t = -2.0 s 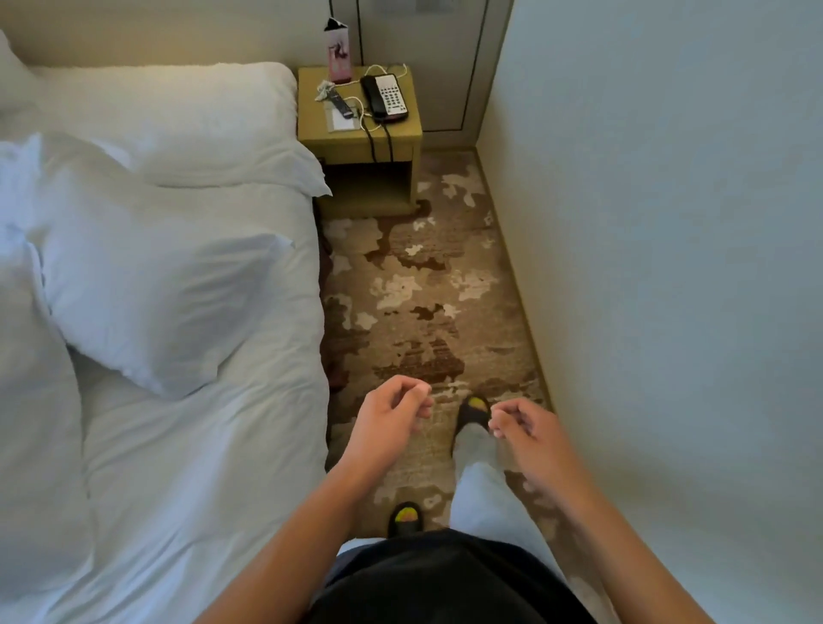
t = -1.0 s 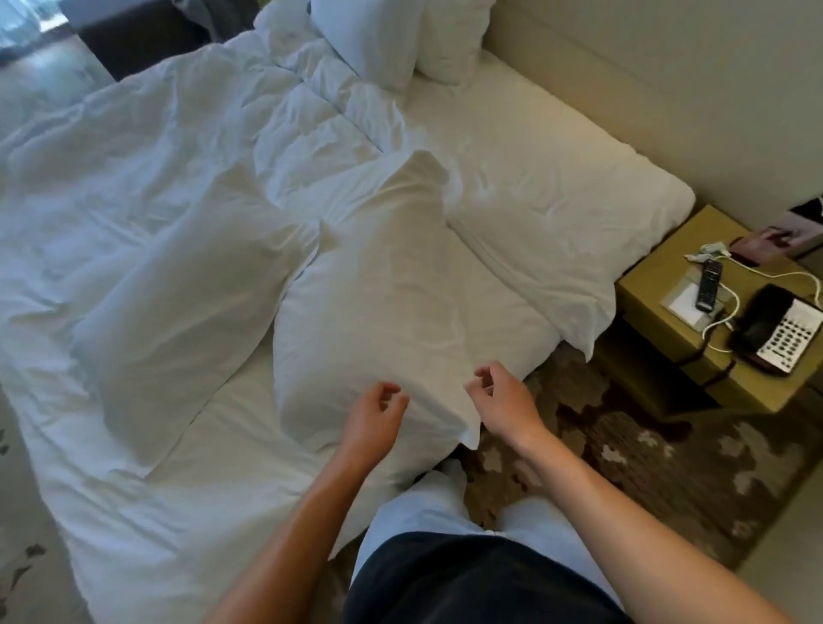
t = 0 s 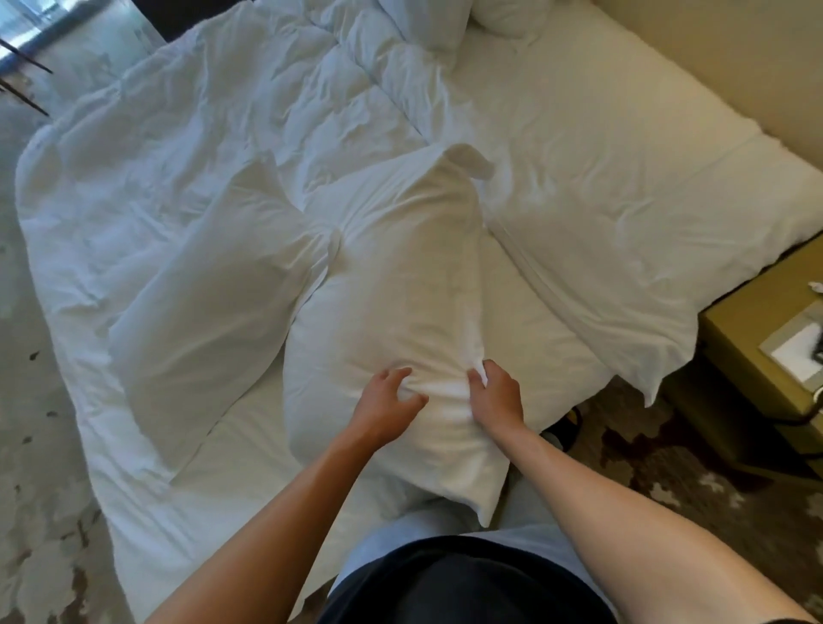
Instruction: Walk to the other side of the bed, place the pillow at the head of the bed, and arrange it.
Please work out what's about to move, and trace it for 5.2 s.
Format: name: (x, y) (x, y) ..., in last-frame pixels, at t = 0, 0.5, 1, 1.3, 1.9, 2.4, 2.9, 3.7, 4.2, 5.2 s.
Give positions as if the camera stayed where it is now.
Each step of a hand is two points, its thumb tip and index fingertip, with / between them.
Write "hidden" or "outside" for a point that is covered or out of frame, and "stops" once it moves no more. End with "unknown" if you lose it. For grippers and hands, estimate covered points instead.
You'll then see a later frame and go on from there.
large white pillow: (392, 328) (434, 297) (530, 308) (515, 313) (518, 321) (509, 322) (514, 326) (507, 327) (536, 296) outside
left hand: (426, 395)/(409, 370) (480, 349)/(451, 303) (537, 259)/(525, 213) (527, 251)/(538, 213) (500, 218)/(494, 231) (499, 240)/(490, 242) (469, 231)/(453, 247) (438, 227)/(430, 250) (448, 115)/(444, 148) outside
right hand: (474, 368)/(475, 383) (499, 258)/(509, 283) (634, 262)/(652, 288) (628, 335)/(641, 367) (574, 307)/(601, 282) (588, 293)/(581, 316) (612, 327)/(606, 354) (624, 336)/(621, 358) (723, 219)/(701, 230) outside

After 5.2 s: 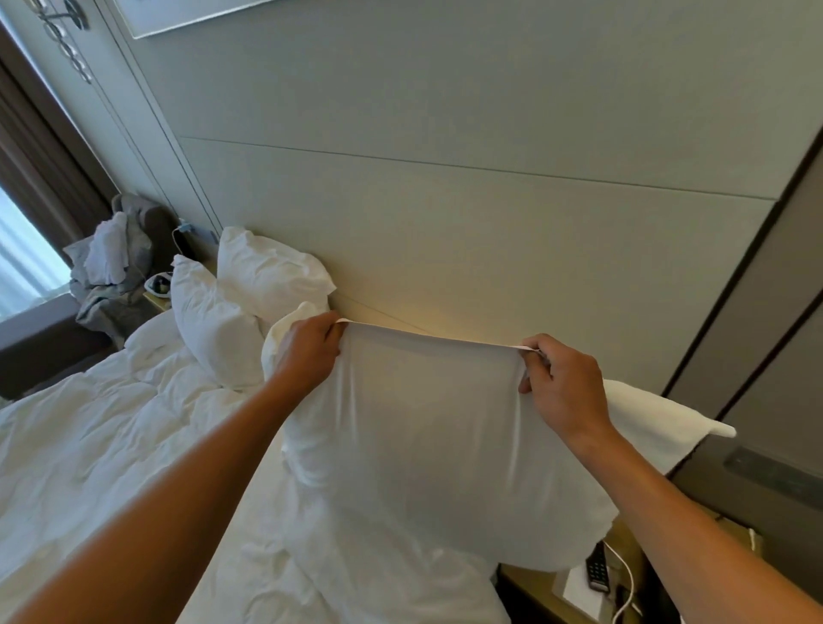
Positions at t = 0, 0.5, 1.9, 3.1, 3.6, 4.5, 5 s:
large white pillow: (444, 431) (429, 384) (409, 387) (394, 374) (386, 375) (386, 356) (374, 348)
left hand: (338, 320)/(345, 340) (361, 289)/(365, 304) (351, 316)/(349, 326) (316, 294)/(319, 306) (350, 334)/(358, 324) (338, 295)/(340, 306) (324, 290)/(328, 300)
right hand: (529, 351)/(518, 360) (507, 326)/(495, 334) (475, 370)/(477, 381) (454, 346)/(452, 360) (429, 343)/(425, 356) (428, 327)/(425, 338) (413, 317)/(410, 327)

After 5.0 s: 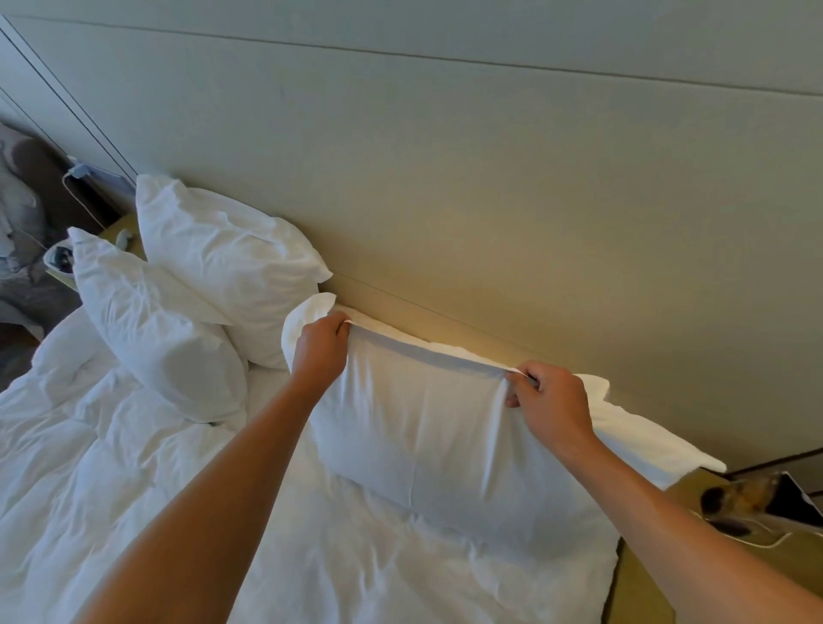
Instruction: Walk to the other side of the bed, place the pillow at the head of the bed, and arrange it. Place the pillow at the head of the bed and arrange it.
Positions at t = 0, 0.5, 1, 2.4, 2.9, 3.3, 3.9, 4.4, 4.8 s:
large white pillow: (450, 431) (438, 372) (450, 359) (474, 362) (411, 333) stops
left hand: (340, 320)/(347, 333) (339, 245)/(346, 261) (446, 383)/(401, 358) (567, 424)/(521, 393) outside outside unknown
right hand: (513, 373)/(515, 397) (505, 302)/(502, 323) (532, 321)/(549, 312) (622, 392)/(616, 366) outside outside unknown

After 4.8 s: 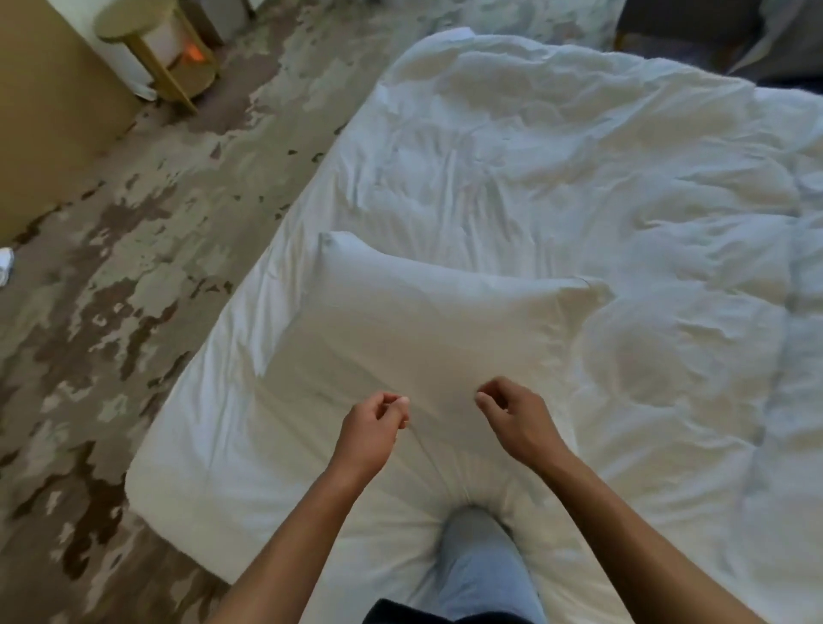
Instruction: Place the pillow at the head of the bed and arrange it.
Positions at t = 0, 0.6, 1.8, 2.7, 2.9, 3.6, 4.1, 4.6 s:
smaller white pillow: (424, 354) (434, 351) (333, 484) outside outside hidden hidden outside
left hand: (402, 399)/(407, 409) (455, 318)/(445, 303) (320, 454)/(311, 438) outside outside unknown
right hand: (479, 397)/(479, 403) (490, 289)/(510, 292) (390, 536)/(414, 556) outside outside unknown

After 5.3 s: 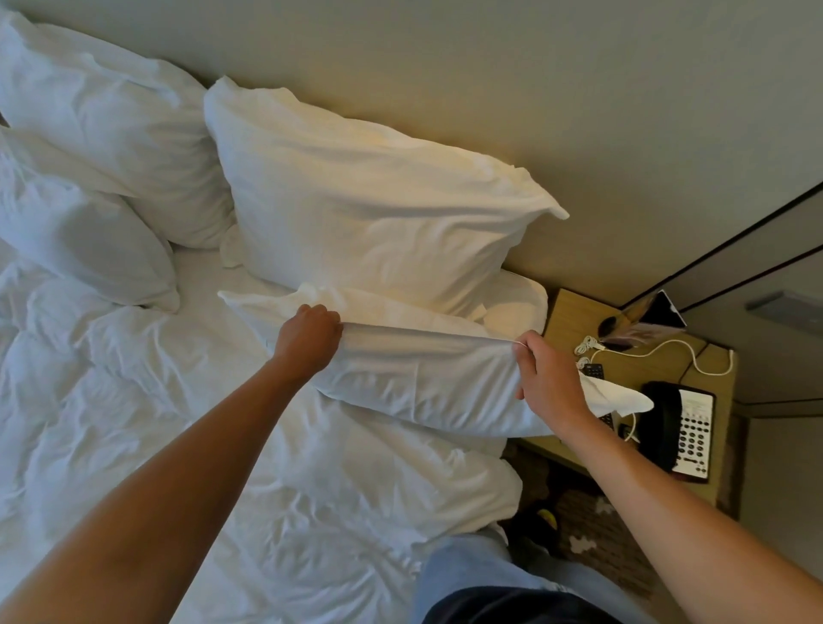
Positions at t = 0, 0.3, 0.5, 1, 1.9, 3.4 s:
smaller white pillow: (424, 367) (406, 373) (390, 375) (318, 361) (282, 303) (296, 277)
left hand: (331, 320)/(329, 331) (302, 325)/(309, 329) (275, 314)/(283, 318) (188, 299)/(198, 309) (280, 317)/(241, 324) (375, 293)/(323, 274)
right hand: (521, 342)/(519, 362) (489, 361)/(491, 380) (467, 361)/(471, 381) (382, 319)/(386, 341) (339, 263)/(340, 282) (416, 299)/(432, 285)

